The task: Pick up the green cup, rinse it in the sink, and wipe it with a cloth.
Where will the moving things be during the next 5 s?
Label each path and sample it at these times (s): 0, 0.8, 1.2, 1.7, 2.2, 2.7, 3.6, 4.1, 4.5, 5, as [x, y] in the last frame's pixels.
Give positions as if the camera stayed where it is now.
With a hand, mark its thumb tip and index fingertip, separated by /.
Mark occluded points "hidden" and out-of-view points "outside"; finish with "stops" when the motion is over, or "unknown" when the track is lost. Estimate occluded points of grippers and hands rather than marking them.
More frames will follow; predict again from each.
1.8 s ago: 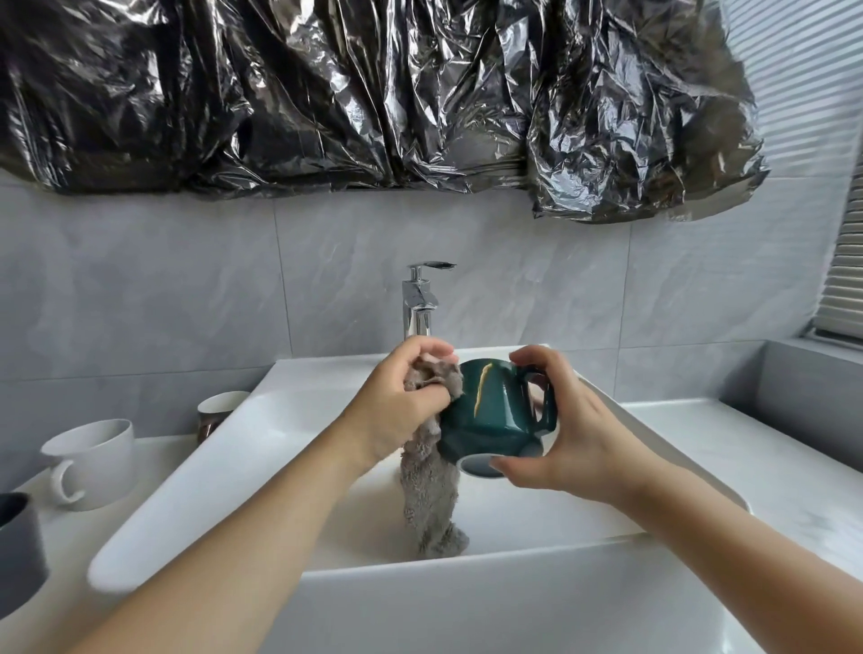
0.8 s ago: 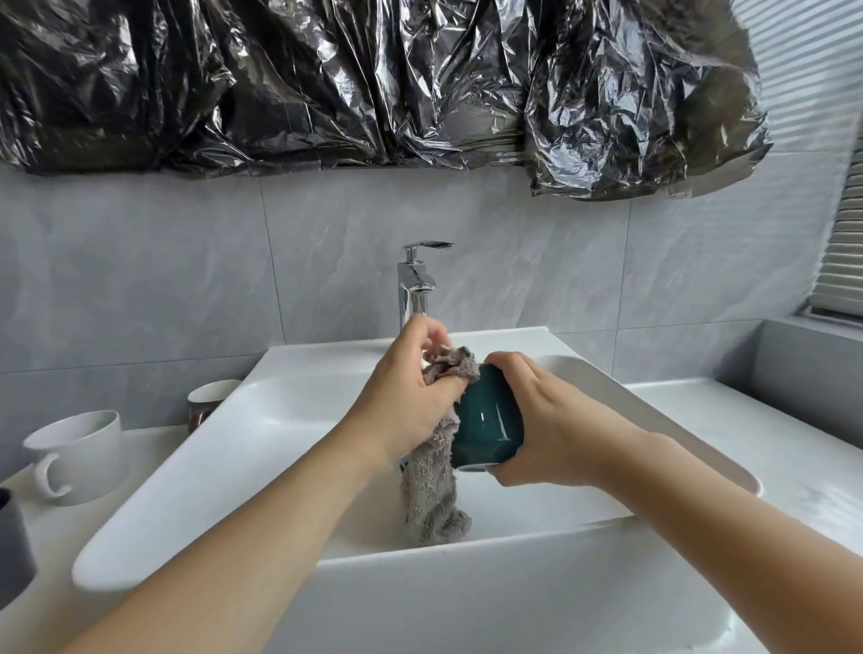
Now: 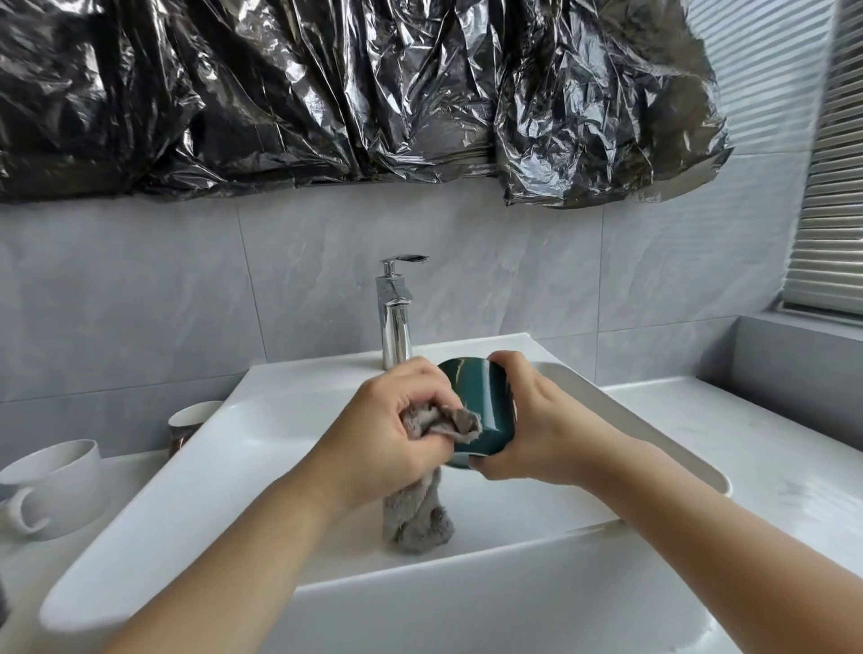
green cup: [481, 405] [473, 390] [448, 415] [464, 391] [464, 427] [440, 430] [456, 382] [460, 384] [461, 366] [458, 358]
gray cloth: [419, 483] [401, 474] [396, 477] [393, 473] [395, 478] [396, 482] [390, 452] [383, 466] [385, 467] [388, 455]
left hand: [453, 433]/[466, 422] [409, 386]/[420, 378] [380, 375]/[399, 376] [395, 395]/[420, 374] [422, 395]/[429, 393] [403, 380]/[407, 366] [429, 362]/[432, 344] [435, 393]/[445, 388] [440, 396]/[435, 394] [410, 377]/[406, 371]
right hand: [460, 463]/[485, 374] [461, 445]/[485, 359] [448, 479]/[460, 375] [464, 452]/[476, 358] [466, 485]/[460, 376] [442, 476]/[434, 389] [439, 426]/[455, 339] [441, 429]/[452, 341] [448, 418]/[466, 333] [448, 403]/[466, 322]

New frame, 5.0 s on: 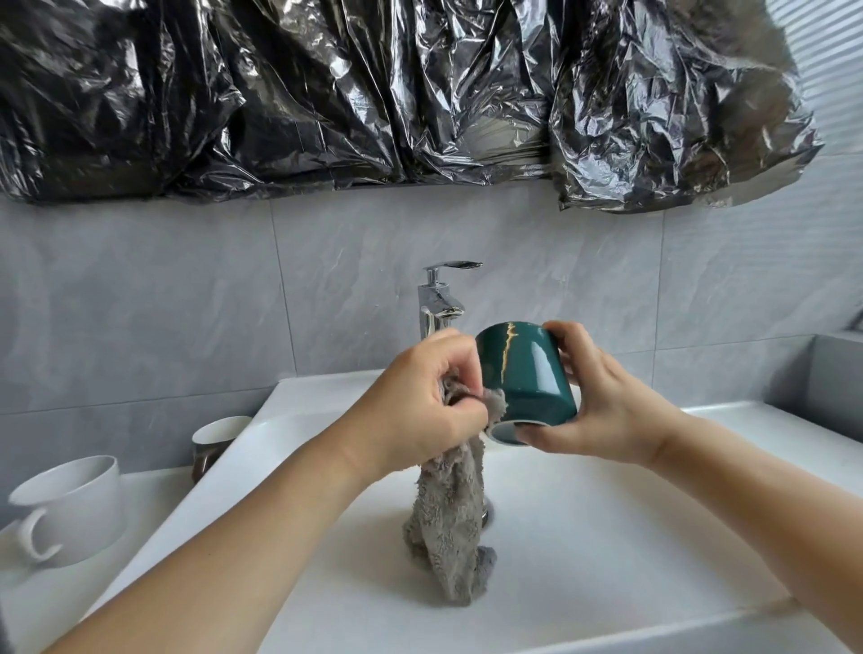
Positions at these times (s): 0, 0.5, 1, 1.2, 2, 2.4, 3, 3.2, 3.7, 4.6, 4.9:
green cup: [526, 379] [515, 391] [506, 422] [507, 417] [533, 395] [533, 424] [511, 388] [522, 375] [520, 385] [533, 404] [520, 413]
gray cloth: [452, 496] [445, 484] [453, 496] [451, 494] [443, 506] [436, 510] [436, 494] [433, 489] [451, 485] [464, 504] [460, 492]
left hand: [474, 400]/[472, 394] [462, 372]/[478, 346] [481, 380]/[477, 370] [472, 365]/[468, 356] [457, 407]/[474, 380] [466, 403]/[477, 392] [436, 364]/[453, 357] [440, 358]/[445, 347] [465, 360]/[470, 360] [513, 377]/[525, 369] [487, 357]/[494, 348]
right hand: [517, 433]/[534, 337] [508, 448]/[520, 344] [510, 468]/[485, 370] [502, 464]/[490, 365] [537, 419]/[533, 358] [533, 435]/[510, 384] [507, 458]/[502, 340] [518, 430]/[515, 334] [519, 441]/[508, 351] [508, 462]/[497, 360] [507, 479]/[490, 362]

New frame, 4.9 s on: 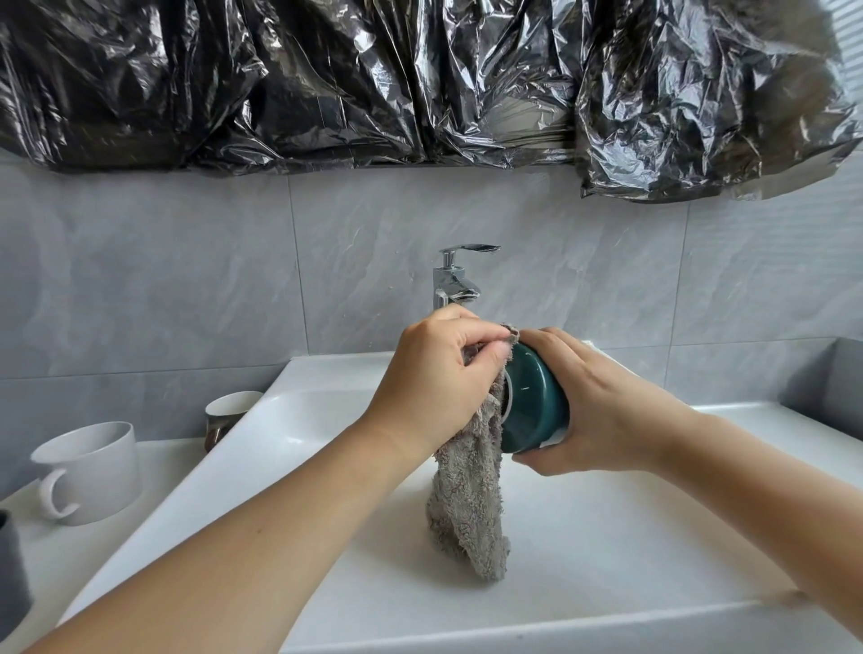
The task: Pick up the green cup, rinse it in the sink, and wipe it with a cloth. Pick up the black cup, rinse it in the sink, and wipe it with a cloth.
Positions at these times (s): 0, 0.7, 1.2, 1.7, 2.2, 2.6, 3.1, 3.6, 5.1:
green cup: [533, 398] [547, 379] [544, 378] [563, 349] [840, 151] hidden outside outside hidden
gray cloth: [469, 472] [472, 482] [471, 485] [438, 509] [403, 514] stops
left hand: [503, 340]/[510, 331] [523, 376]/[522, 375] [508, 380]/[507, 385] [443, 429]/[444, 432] [724, 214]/[667, 119] unknown
right hand: [516, 463]/[504, 345] [523, 439]/[521, 333] [525, 437]/[524, 330] [526, 386]/[560, 316] [778, 45]/[682, 167] unknown

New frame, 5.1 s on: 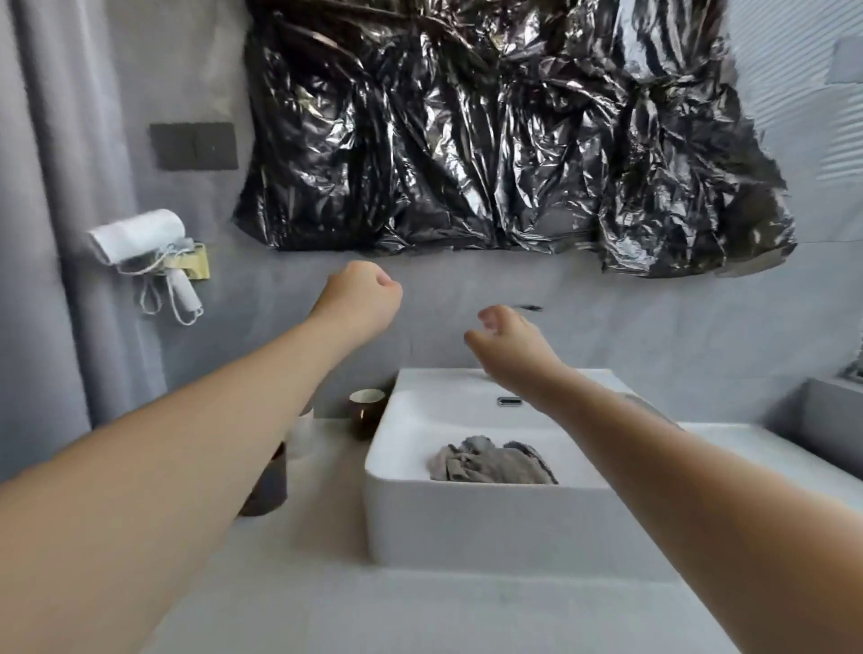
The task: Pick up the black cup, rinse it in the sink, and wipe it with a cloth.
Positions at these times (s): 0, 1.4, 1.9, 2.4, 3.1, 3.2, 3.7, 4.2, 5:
gray cloth: [491, 464] [491, 464] [491, 464] [508, 431] [502, 637] [502, 637] hidden hidden hidden
black cup: [266, 483] [318, 375] [556, 400] [583, 403] [550, 411] [546, 405] [544, 392] [525, 394] [535, 388]
left hand: [383, 290]/[390, 308] [331, 373]/[304, 368] [519, 410]/[505, 405] [530, 406]/[523, 392] [535, 455]/[537, 464] [526, 392]/[531, 401] [511, 306]/[513, 306] [514, 329]/[506, 319] [517, 380]/[525, 400]
right hand: [473, 330]/[480, 312] [339, 346]/[339, 362] [567, 377]/[566, 385] [600, 383]/[598, 393] [560, 391]/[555, 399] [556, 381]/[552, 389] [555, 370]/[551, 368] [538, 374]/[527, 374] [541, 366]/[551, 367]

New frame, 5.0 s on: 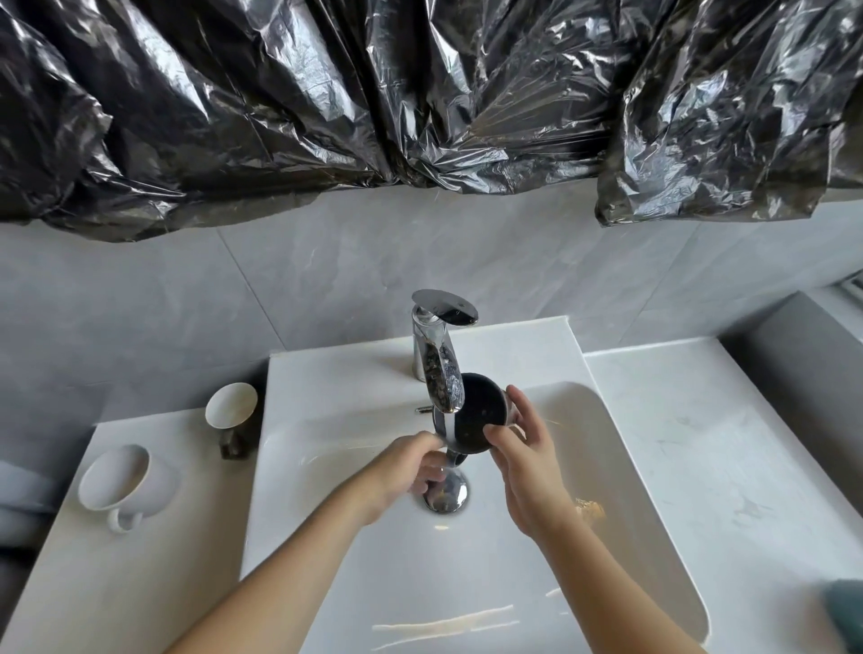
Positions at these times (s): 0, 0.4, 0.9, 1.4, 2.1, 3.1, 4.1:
black cup: [473, 414] [474, 456] [487, 490] [470, 480] [468, 490] [458, 468] [450, 441]
left hand: [447, 440]/[459, 456] [443, 460]/[438, 482] [450, 457]/[454, 473] [423, 478]/[444, 488] [424, 470]/[429, 487] [439, 419]/[457, 450] [412, 466]/[437, 449]
right hand: [483, 433]/[498, 390] [475, 437]/[470, 431] [478, 449]/[480, 478] [479, 437]/[466, 458] [483, 463]/[465, 483] [460, 438]/[465, 439] [449, 490]/[456, 422]

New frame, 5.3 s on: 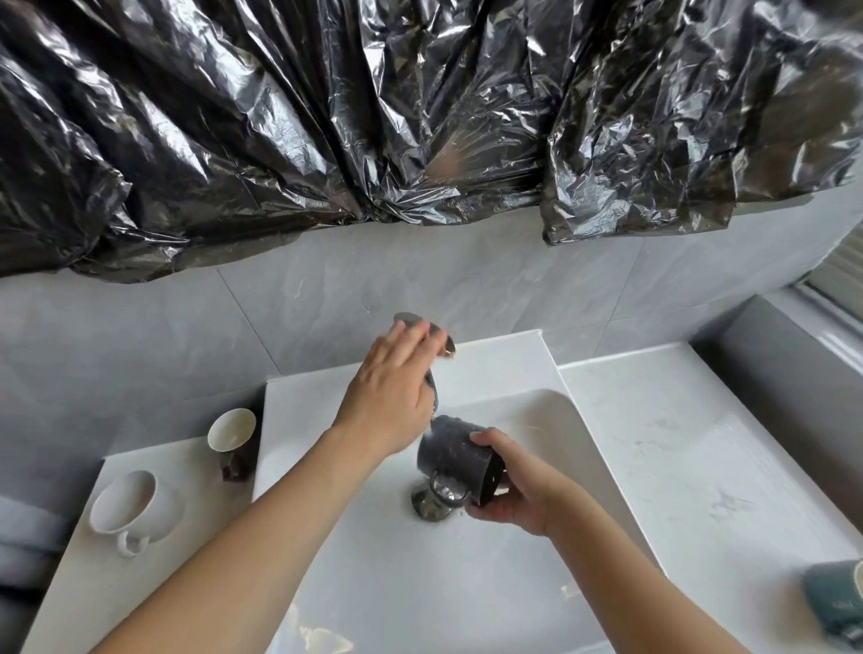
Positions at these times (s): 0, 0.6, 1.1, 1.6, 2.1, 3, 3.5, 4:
gray cloth: hidden outside outside outside outside [475, 486] [519, 459] [506, 410]
black cup: [458, 461] [491, 506] [505, 514] [507, 523] [503, 576] [537, 564] [561, 564] [491, 438]
left hand: [418, 378]/[436, 326] [484, 536]/[467, 526] [462, 494]/[481, 490] [470, 505]/[474, 495] outside outside/[455, 621] [514, 586]/[535, 570] [482, 484]/[505, 455]
right hand: [466, 442]/[466, 462] [490, 471]/[480, 501] [518, 499]/[499, 492] [518, 522]/[504, 517] [501, 603]/[527, 538] [529, 562]/[521, 550] [552, 535]/[524, 528] [507, 440]/[495, 442]

